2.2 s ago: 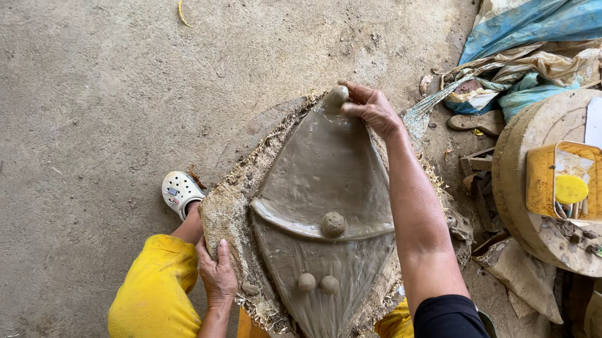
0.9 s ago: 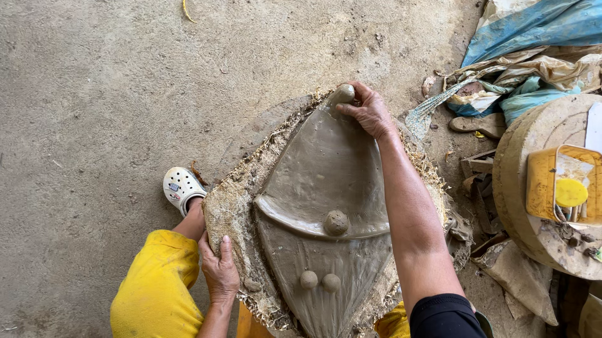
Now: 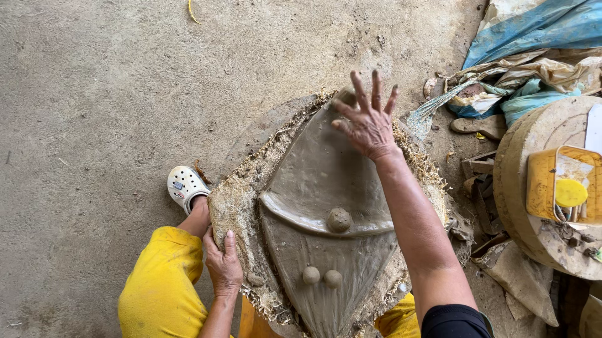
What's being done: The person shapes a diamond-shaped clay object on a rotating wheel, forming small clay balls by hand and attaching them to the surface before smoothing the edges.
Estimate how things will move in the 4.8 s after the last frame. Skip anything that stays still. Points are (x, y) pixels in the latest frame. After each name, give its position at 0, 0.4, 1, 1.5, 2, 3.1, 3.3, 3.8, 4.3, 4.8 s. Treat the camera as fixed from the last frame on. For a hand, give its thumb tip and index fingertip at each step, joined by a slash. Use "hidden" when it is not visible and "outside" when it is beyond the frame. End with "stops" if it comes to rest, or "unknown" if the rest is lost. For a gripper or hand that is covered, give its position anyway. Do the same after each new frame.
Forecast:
right hand: (334, 121)/(336, 100) (376, 90)/(373, 85) (333, 68)/(341, 60) (331, 73)/(335, 78) (330, 74)/(334, 89) (336, 100)/(336, 94) (339, 95)/(338, 88) (356, 102)/(371, 82) (340, 129)/(352, 111) (332, 133)/(338, 110)

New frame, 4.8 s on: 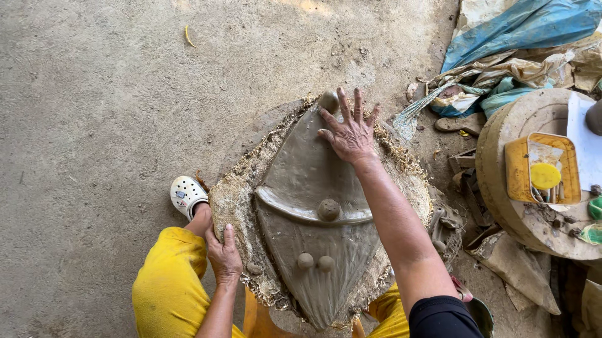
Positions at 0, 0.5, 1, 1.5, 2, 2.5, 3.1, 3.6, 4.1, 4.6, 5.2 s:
right hand: (318, 131)/(322, 111) (319, 125)/(341, 99) (317, 83)/(328, 80) (306, 83)/(319, 91) (304, 81)/(319, 96) (312, 68)/(315, 74) (325, 95)/(323, 85) (326, 106)/(324, 86) (324, 105)/(324, 88) (320, 109)/(324, 88) (317, 102)/(326, 90)

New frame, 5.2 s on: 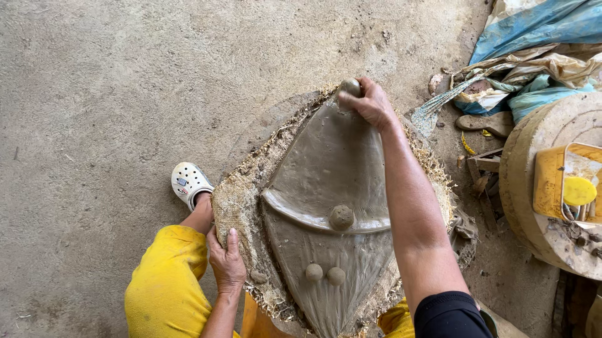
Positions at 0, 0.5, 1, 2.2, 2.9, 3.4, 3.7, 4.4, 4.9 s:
right hand: (338, 98)/(349, 84) (339, 94)/(355, 81) (333, 101)/(357, 79) (361, 109)/(356, 88) (356, 111)/(355, 92) (351, 111)/(353, 90) (346, 111)/(353, 86) (346, 95)/(354, 79) (357, 76)/(352, 82)

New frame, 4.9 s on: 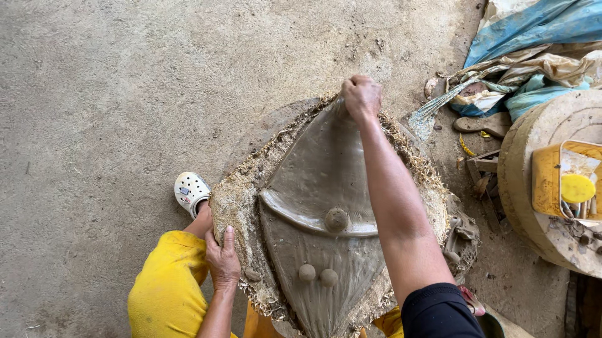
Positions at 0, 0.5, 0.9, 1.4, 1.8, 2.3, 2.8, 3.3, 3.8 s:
right hand: (351, 84)/(346, 90) (341, 78)/(339, 92) (359, 80)/(351, 87) (337, 121)/(363, 101) (358, 99)/(359, 92) (358, 110)/(354, 94) (358, 113)/(353, 95) (355, 118)/(351, 95) (349, 103)/(347, 84)

